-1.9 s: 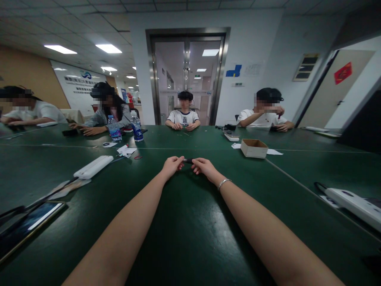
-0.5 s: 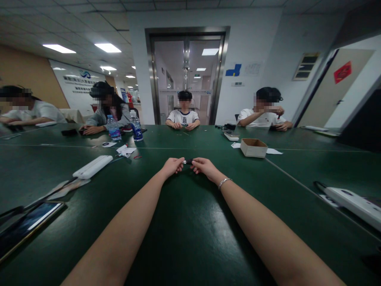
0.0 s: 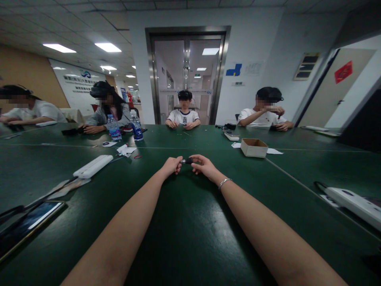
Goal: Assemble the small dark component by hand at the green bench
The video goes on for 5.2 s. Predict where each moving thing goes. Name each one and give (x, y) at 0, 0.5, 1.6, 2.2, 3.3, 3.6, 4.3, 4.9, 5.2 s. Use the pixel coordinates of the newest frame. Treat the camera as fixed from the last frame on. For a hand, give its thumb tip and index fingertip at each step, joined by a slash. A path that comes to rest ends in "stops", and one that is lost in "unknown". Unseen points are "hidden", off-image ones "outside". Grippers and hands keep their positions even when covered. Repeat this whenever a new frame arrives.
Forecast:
right hand: (191, 165)/(190, 158) (191, 158)/(192, 165) (191, 159)/(192, 165) (191, 159)/(192, 165) (192, 160)/(192, 164) (191, 160)/(192, 164) (191, 160)/(192, 164) (190, 165)/(189, 157) (190, 165)/(189, 156)

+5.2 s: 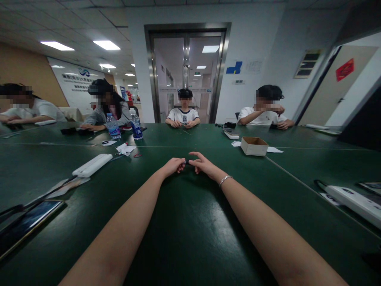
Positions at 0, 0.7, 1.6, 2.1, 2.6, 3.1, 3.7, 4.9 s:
left hand: (187, 158)/(184, 166) (187, 157)/(184, 165) (191, 166)/(187, 166) (190, 166)/(186, 164) (190, 166)/(187, 164) (188, 158)/(186, 167) (188, 160)/(186, 167) (188, 161)/(187, 167)
right hand: (190, 163)/(189, 154) (191, 158)/(193, 160) (189, 161)/(192, 163) (191, 160)/(196, 157) (190, 162)/(191, 159) stops

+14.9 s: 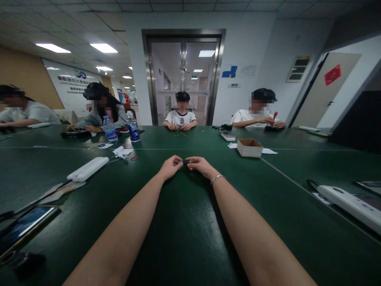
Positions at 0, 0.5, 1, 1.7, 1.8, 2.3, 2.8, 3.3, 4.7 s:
left hand: (183, 164)/(182, 161) (183, 162)/(182, 165) (182, 159)/(181, 168) (183, 159)/(181, 168) (183, 160)/(182, 166) (182, 158)/(182, 161) (182, 160)/(183, 162) (175, 159)/(178, 164) (176, 154)/(176, 168)

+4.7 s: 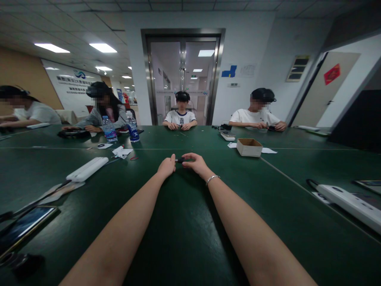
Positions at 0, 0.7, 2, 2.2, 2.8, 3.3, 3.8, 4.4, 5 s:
small black component with metal tip: (180, 160) (186, 161) (187, 160) (188, 163) (185, 162) stops
left hand: (175, 154)/(176, 168) (184, 164)/(183, 165) (185, 160)/(185, 165) (186, 166)/(186, 165) (181, 160)/(184, 159) stops
right hand: (182, 164)/(183, 157) (188, 155)/(190, 161) (188, 156)/(187, 156) (190, 158)/(190, 161) (187, 159)/(186, 160) stops

